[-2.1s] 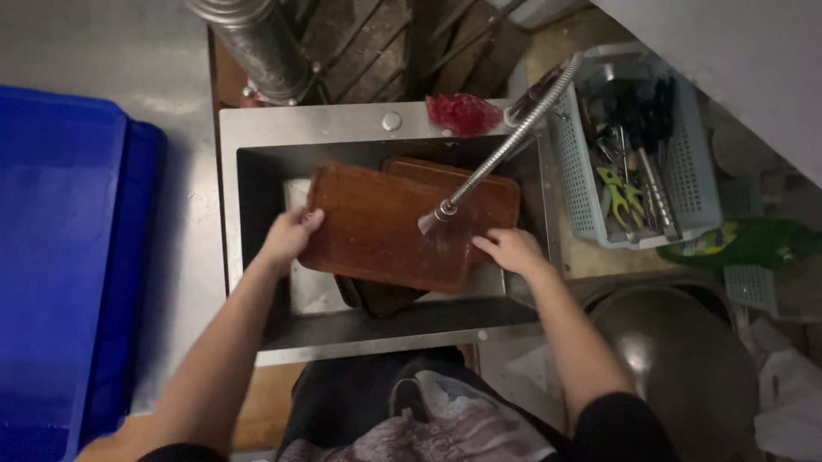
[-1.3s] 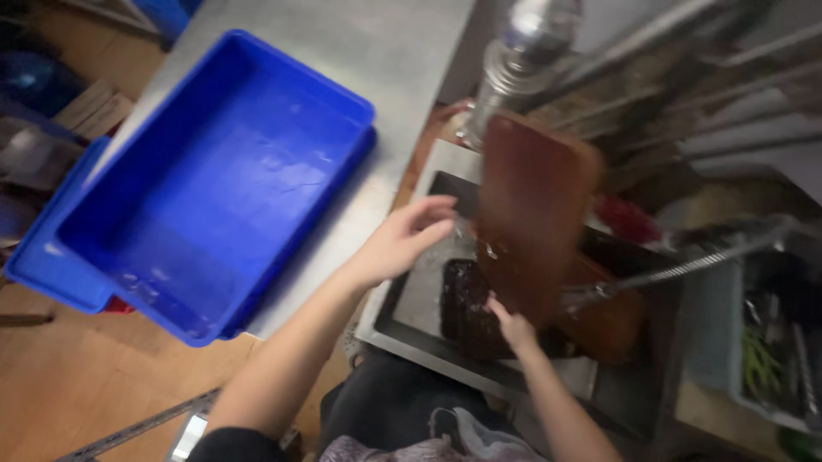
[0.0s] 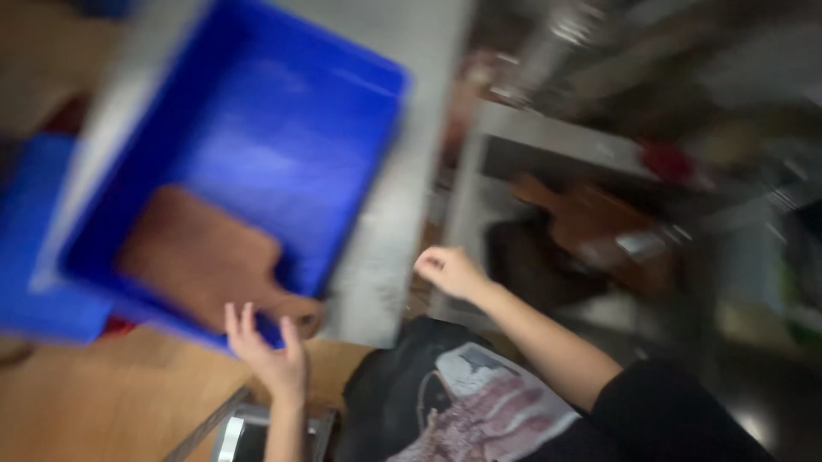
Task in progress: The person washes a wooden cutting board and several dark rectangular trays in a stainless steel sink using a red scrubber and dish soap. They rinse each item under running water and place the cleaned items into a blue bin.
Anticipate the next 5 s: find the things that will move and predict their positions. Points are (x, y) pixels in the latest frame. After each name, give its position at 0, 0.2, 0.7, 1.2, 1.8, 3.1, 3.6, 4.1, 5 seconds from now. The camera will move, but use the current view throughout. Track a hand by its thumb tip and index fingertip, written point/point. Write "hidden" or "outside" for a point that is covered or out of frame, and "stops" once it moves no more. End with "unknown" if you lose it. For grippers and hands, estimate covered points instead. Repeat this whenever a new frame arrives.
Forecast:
wooden cutting board with handle: (606, 235) (606, 235) (581, 240) (569, 259) (518, 244) (535, 241) (530, 242) (521, 232) (524, 248)
red mesh scrubber: (665, 160) (665, 160) (665, 160) (658, 159) (543, 254) (514, 234) (517, 204) (500, 245) (600, 232)
left hand: (285, 319)/(248, 305) (376, 282)/(365, 260) (518, 217)/(530, 186) (505, 283)/(499, 264) (473, 290)/(460, 270) (490, 298)/(476, 269) (485, 295)/(473, 266) (474, 288)/(459, 271) (484, 310)/(470, 296)
right hand: (420, 268)/(421, 267) (559, 256)/(560, 256) (566, 275)/(568, 263) (608, 182)/(633, 157) (530, 261)/(531, 258) (505, 237)/(511, 210) (508, 218)/(511, 196) (477, 272)/(475, 251) (589, 222)/(583, 230)

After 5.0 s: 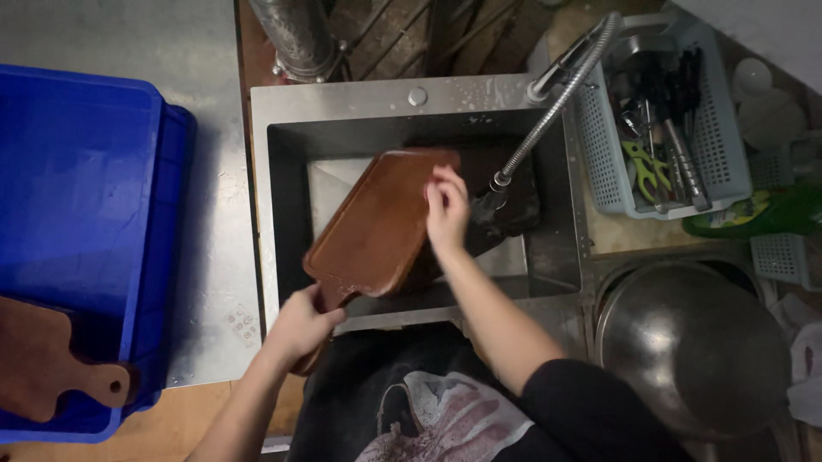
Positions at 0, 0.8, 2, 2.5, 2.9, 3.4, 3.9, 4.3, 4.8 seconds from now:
wooden cutting board with handle: (379, 227) (369, 215) (346, 247) (398, 228) (457, 211) (436, 210) (416, 213) (476, 200) (491, 226)
red mesh scrubber: (437, 190) (356, 206) (449, 91) stops
flexible metal faucet hose: (552, 113) (552, 113) (552, 113) (552, 113) (521, 117) stops
left hand: (340, 308)/(333, 295) (321, 291)/(343, 311) (329, 339)/(294, 323) (350, 310)/(324, 284) (396, 260)/(378, 233) (380, 273)/(365, 260) (357, 273)/(342, 255) (391, 244)/(384, 220) (382, 256)/(378, 228)
right hand: (429, 181)/(428, 190) (360, 232)/(353, 202) (451, 77)/(457, 84) (500, 222)/(538, 202) (431, 237)/(444, 198) (369, 225)/(383, 188) (470, 198)/(499, 180) (562, 197)/(567, 184) (574, 237)/(575, 226)

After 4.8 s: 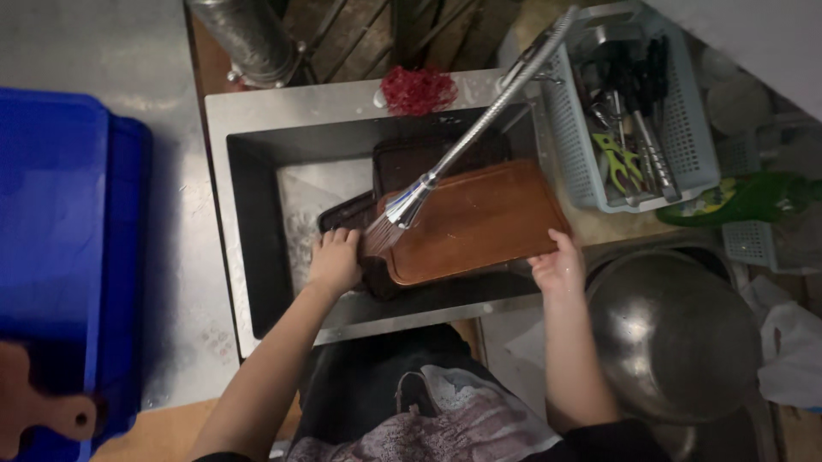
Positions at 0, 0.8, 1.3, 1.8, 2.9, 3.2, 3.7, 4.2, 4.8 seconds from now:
wooden cutting board with handle: (469, 225) (299, 236) (343, 243) (389, 238) (319, 210) (259, 212) (13, 376) (8, 344) (30, 317)
flexible metal faucet hose: (482, 122) (482, 122) (520, 102) (504, 115) (499, 128) stops
left hand: (360, 262)/(354, 233) (191, 301)/(221, 256) (241, 326)/(257, 296) (329, 287)/(350, 281) (286, 330)/(286, 311) (269, 347)/(283, 323) (80, 412)/(106, 385) (137, 343)/(134, 337) (124, 360)/(131, 342)
right hand: (551, 231)/(553, 220) (414, 233)/(436, 196) (457, 206)/(481, 175) (421, 225)/(438, 193) (407, 242)/(412, 219) (408, 239)/(406, 227) (399, 233)/(403, 227) (393, 218)/(395, 216) (192, 323)/(151, 304)

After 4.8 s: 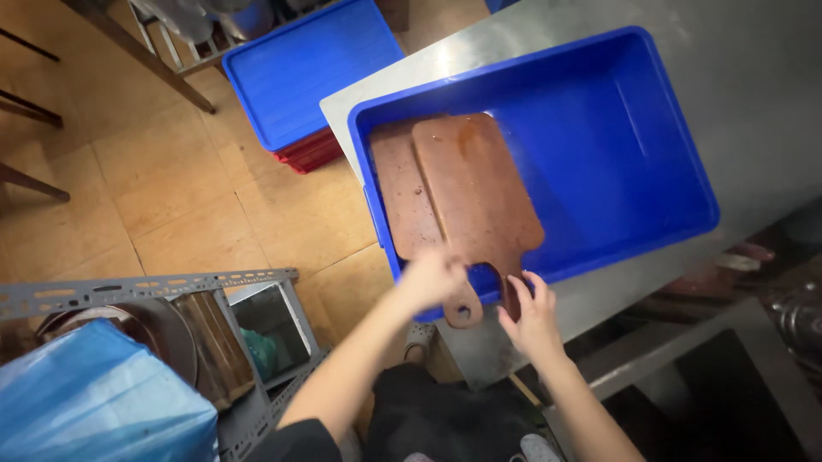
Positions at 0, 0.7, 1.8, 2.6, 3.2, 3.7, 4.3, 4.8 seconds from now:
wooden cutting board with handle: (408, 199) (424, 222) (414, 207) (406, 192) (406, 192) hidden hidden hidden
wooden cutting board with handle: (478, 193) (485, 194) (485, 194) (471, 198) (500, 315) stops
left hand: (454, 268)/(463, 262) (413, 148)/(385, 137) (428, 218)/(421, 194) (382, 252)/(386, 249) (523, 354)/(536, 342) (642, 452)/(625, 446) (654, 435)/outside (633, 439)/(623, 393)
right hand: (500, 309)/(512, 275) (510, 326)/(520, 289) (509, 324)/(520, 288) (484, 323)/(491, 287) (529, 406)/(539, 387) outside outside outside

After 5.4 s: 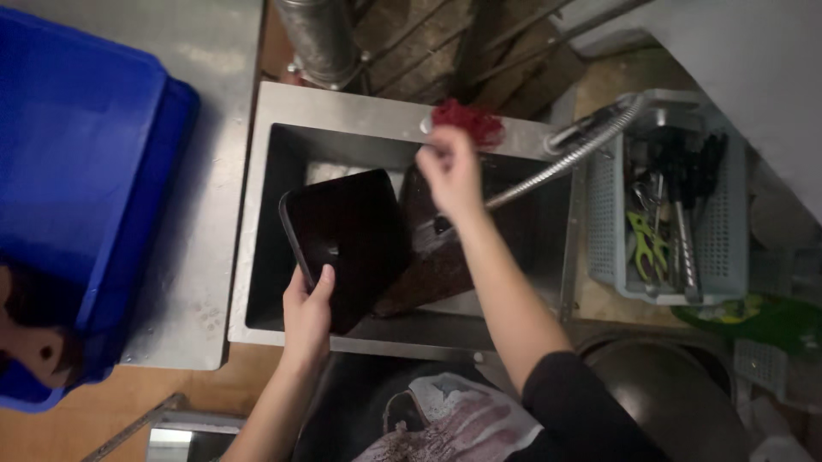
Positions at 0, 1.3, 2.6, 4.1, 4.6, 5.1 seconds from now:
red mesh scrubber: (467, 123) (422, 275) (381, 325) (383, 263) (360, 257) (373, 247)
dark rectangular tray: (347, 246) (420, 235) stops
green dish soap bottle: (745, 320) (745, 320) (477, 362) (509, 302) (537, 376) (737, 335)
left hand: (328, 268)/(329, 253) (420, 239)/(433, 245) (431, 310)/(412, 296) (389, 225)/(403, 238) (379, 246)/(377, 228) (360, 205)/(375, 219)
right hand: (425, 155)/(432, 143) (592, 294)/(600, 296) (447, 341)/(455, 307) (401, 312)/(422, 271) (539, 352)/(571, 317) (752, 326)/(807, 347)

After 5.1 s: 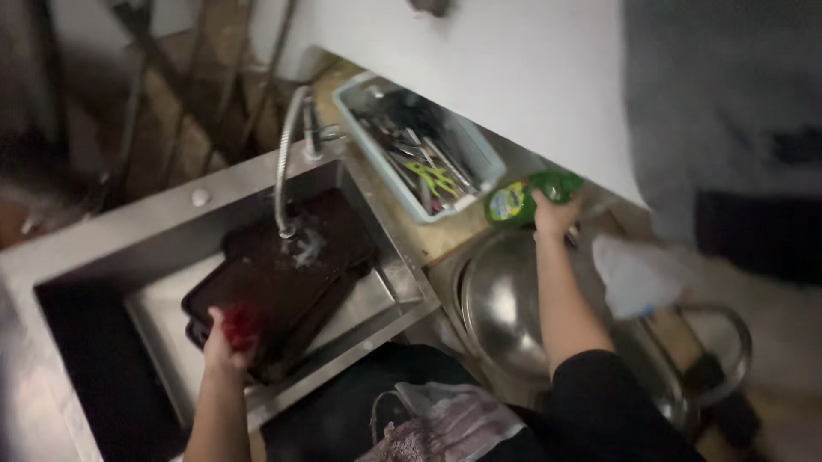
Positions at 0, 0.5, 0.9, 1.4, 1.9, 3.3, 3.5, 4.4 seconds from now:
red mesh scrubber: (240, 329) (276, 315) (285, 301) (324, 261) (321, 309) (258, 308) (201, 301) (278, 301)
dark rectangular tray: (272, 285) (272, 285) (272, 285) (272, 285) (272, 285) (234, 338) (241, 321) (193, 347)
green dish soap bottle: (529, 198) (521, 185) (523, 190) (515, 187) stops
left hand: (204, 302)/(231, 305) (237, 293)/(267, 293) (263, 278)/(274, 279) (289, 240)/(318, 237) (287, 283)/(321, 294) (186, 360)/(201, 348) (195, 342)/(206, 329) (114, 386)/(146, 377)
right hand: (533, 186)/(569, 176) (538, 150)/(561, 141) (558, 162)/(588, 153) (387, 128)/(361, 145) (336, 264)/(321, 269) (256, 309)/(253, 283) (196, 305)/(185, 284) (272, 311)/(264, 289)

